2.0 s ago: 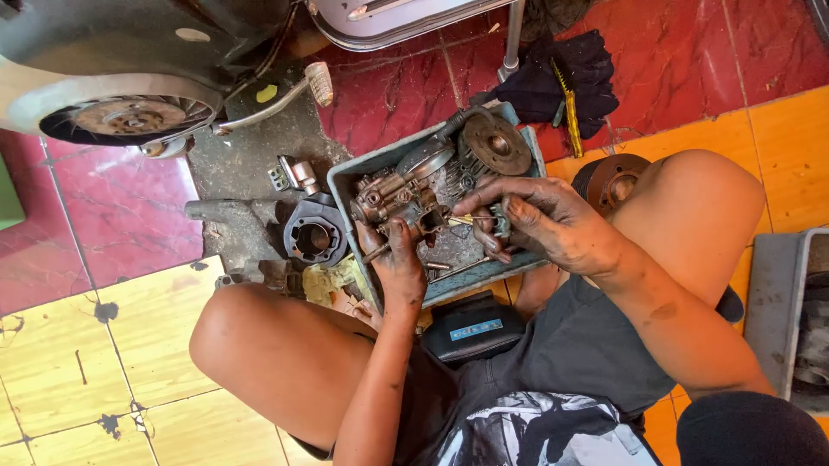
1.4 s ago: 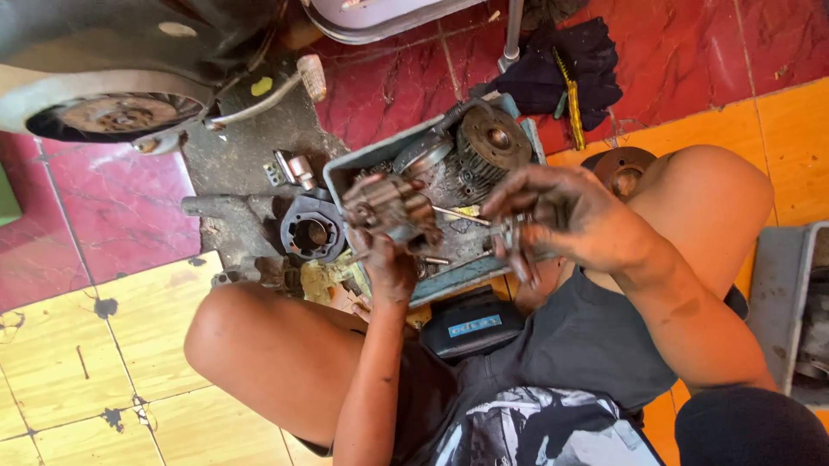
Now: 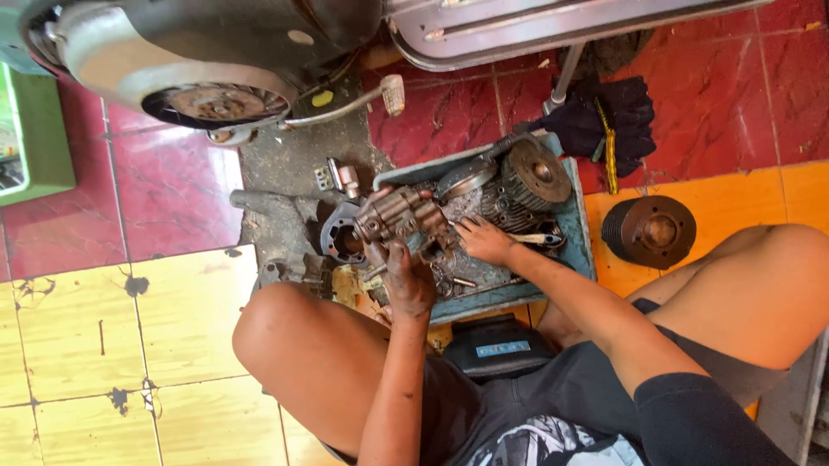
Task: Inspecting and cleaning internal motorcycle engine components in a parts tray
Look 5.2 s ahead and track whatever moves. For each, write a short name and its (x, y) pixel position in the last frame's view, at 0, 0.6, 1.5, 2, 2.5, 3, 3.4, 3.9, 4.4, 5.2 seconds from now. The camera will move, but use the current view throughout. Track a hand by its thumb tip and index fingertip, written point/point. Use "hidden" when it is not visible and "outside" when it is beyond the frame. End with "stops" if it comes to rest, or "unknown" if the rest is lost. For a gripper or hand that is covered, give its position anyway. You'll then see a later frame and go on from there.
grimy metal carburetor body: (402, 221) (403, 226) (409, 223) (415, 224) (414, 221) (423, 223) (435, 231) (446, 236) (433, 243) (435, 249)
small carburetor slide cover with thin rod: hidden hidden hidden (468, 233) (510, 246) (515, 246) (530, 232) (502, 253) (529, 270) (518, 264)
left hand: (411, 257)/(402, 241) (404, 249)/(386, 185) (357, 227)/(428, 189) (364, 210)/(440, 192) (384, 211)/(420, 197) (406, 220)/(432, 210) (453, 233)/(421, 220) (457, 234)/(420, 208) (440, 246)/(432, 215) (451, 263)/(416, 237)
right hand: (464, 243)/(465, 239) (457, 243)/(459, 240) (454, 240)/(457, 241) (458, 244)/(463, 237) (519, 229)/(513, 235) (513, 240)/(516, 246) (492, 268)/(495, 241) (497, 275)/(499, 251) (522, 240)/(517, 253) (490, 272)/(492, 250)

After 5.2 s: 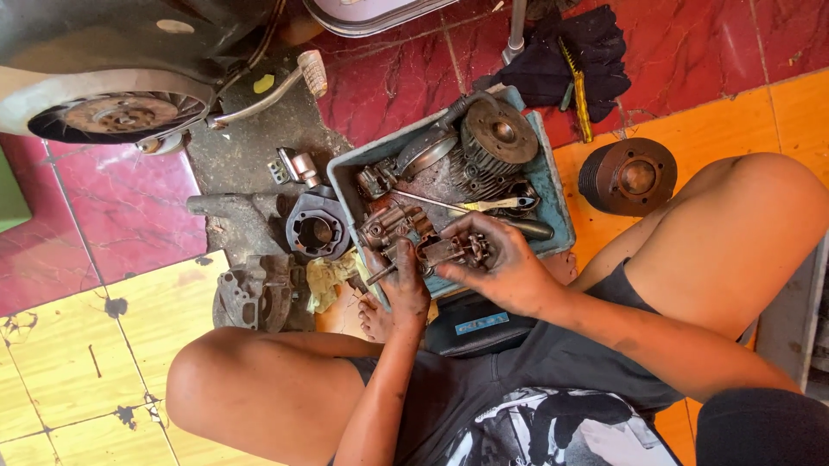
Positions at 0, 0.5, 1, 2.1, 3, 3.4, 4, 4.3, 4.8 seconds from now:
small carburetor slide cover with thin rod: (471, 249) (491, 248) (492, 259) (493, 259) (486, 267) (499, 237) (474, 244) (475, 249) (459, 255)
left hand: (419, 246)/(378, 224) (407, 253)/(384, 228) (405, 251)/(402, 230) (434, 259)/(382, 216) (405, 280)/(394, 214) (380, 263)/(390, 211) (359, 244)/(394, 210) (358, 247)/(397, 211) (395, 253)/(392, 225)
right hand: (442, 262)/(444, 236) (461, 251)/(464, 250) (460, 270)/(473, 269) (469, 254)/(467, 255) (445, 275)/(466, 272) (495, 261)/(478, 237) (476, 259)/(462, 231) (474, 270)/(470, 237) (467, 269)/(451, 240)

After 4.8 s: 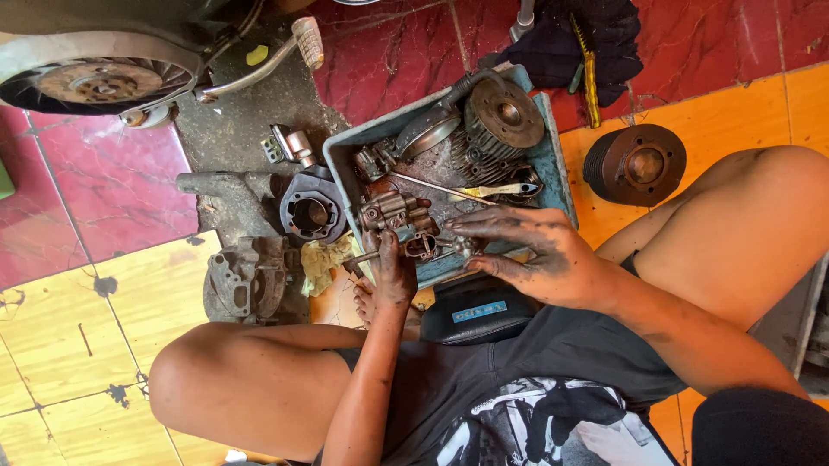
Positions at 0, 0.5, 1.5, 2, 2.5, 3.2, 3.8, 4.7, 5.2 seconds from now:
grimy metal carburetor body: (399, 224) (404, 224) (410, 221) (410, 225) (416, 224) (408, 236) (403, 240) (387, 233) (389, 231)
small carburetor slide cover with thin rod: (464, 245) (468, 245) (438, 254) (437, 256) (434, 253) (502, 230) (468, 257) (525, 243) (522, 245)
left hand: (394, 238)/(392, 209) (412, 244)/(391, 229) (415, 246)/(401, 219) (400, 240)/(374, 215) (410, 227)/(401, 199) (400, 253)/(388, 199) (428, 271)/(371, 209) (352, 270)/(366, 200) (370, 248)/(373, 198)
right hand: (471, 260)/(456, 229) (464, 265)/(463, 242) (451, 273)/(433, 255) (456, 263)/(438, 258) (448, 264)/(438, 252) (504, 200)/(493, 211) (442, 249)/(451, 260) (482, 254)/(489, 258) (481, 257)/(486, 260)

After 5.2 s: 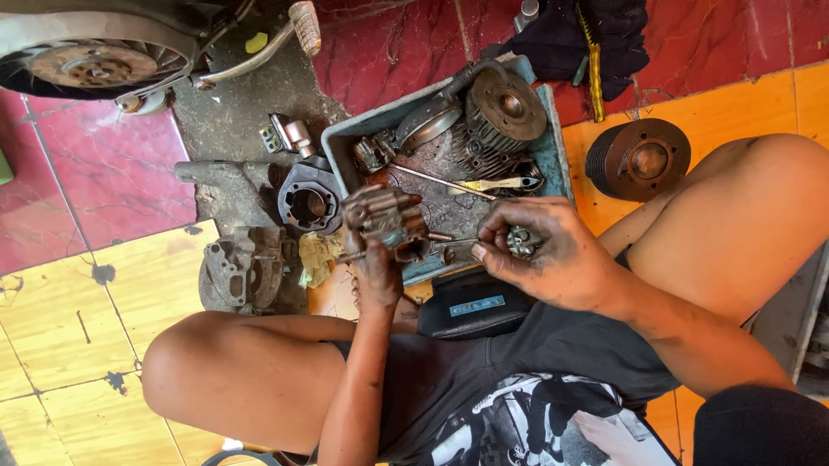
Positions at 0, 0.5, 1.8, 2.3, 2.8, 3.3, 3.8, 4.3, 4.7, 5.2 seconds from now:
grimy metal carburetor body: (386, 224) (427, 239) (433, 240) (436, 237) (434, 239) (433, 241) (434, 239) (434, 237) (434, 237) (426, 247)
small carburetor slide cover with thin rod: (519, 241) (477, 280) hidden hidden hidden hidden hidden hidden hidden hidden
left hand: (366, 241)/(370, 190) (417, 230)/(439, 219) (426, 215)/(413, 215) (428, 213)/(414, 212) (432, 221)/(419, 217) (429, 217)/(416, 217) (424, 214)/(412, 214) (434, 212)/(421, 211) (424, 216)/(413, 214) (420, 210)/(421, 219)
right hand: (478, 252)/(482, 255) (498, 307)/(475, 302) (473, 294)/(474, 273) (483, 308)/(457, 281) (476, 294)/(462, 285) (481, 277)/(460, 266) (479, 288)/(463, 269) (482, 281)/(462, 262) (478, 284)/(466, 268) (468, 267)/(459, 260)

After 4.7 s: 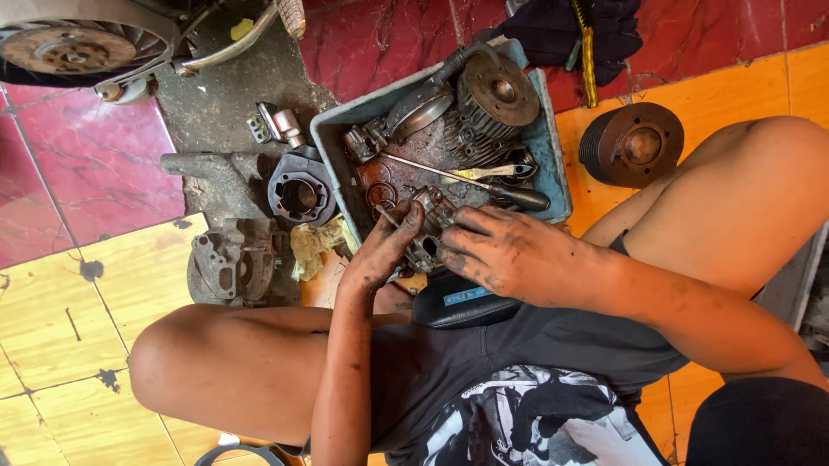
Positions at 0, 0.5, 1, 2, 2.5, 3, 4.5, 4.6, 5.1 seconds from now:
grimy metal carburetor body: (427, 227) (420, 237) (422, 249) (419, 227) (393, 193) (353, 210) (328, 188) stops
small carburetor slide cover with thin rod: hidden hidden hidden hidden (491, 215) (473, 231) (481, 203) (483, 198) (482, 216)
left hand: (417, 205)/(405, 204) (412, 199)/(414, 209) (431, 205)/(452, 204) (427, 177)/(442, 215) (385, 199)/(376, 164) (360, 239)/(320, 185) (329, 211)/(294, 152) (340, 201)/(308, 153) (338, 203)/(307, 151)
right hand: (472, 272)/(459, 256) (461, 254)/(452, 247) (437, 262)/(435, 258) (465, 248)/(440, 236) (456, 210)/(470, 228) (426, 220)/(449, 240) (422, 211)/(423, 200) (431, 190)/(438, 199) (434, 210)/(423, 204)

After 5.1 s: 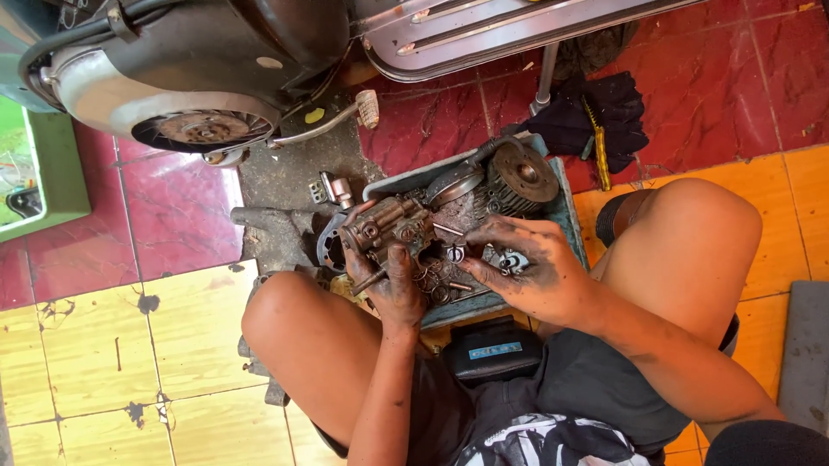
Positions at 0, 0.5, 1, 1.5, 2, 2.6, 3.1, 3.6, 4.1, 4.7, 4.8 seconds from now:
grimy metal carburetor body: (391, 230) (395, 229) (403, 232) (396, 232) (408, 233) (408, 232) (399, 229) (394, 229) (392, 232) (381, 246) (378, 251)
small carburetor slide cover with thin rod: (510, 261) (522, 260) (505, 264) hidden hidden hidden (519, 234) (504, 230) (503, 228) (486, 237) (487, 238)
left hand: (402, 242)/(378, 204) (401, 247)/(366, 201) (409, 257)/(369, 211) (409, 243)/(373, 213) (413, 256)/(392, 206) (391, 254)/(389, 199) (370, 242)/(390, 196) (382, 233)/(375, 203) (385, 237)/(369, 204) (361, 265)/(359, 219) (354, 268)/(355, 220)
right hand: (472, 255)/(464, 249) (475, 262)/(472, 245) (453, 266)/(458, 240) (456, 265)/(449, 266) (453, 274)/(448, 274) (456, 288)/(452, 273) (518, 251)/(488, 227) (510, 216)/(480, 204) (499, 234)/(477, 215) (486, 252)/(478, 227) (480, 249)/(473, 241)

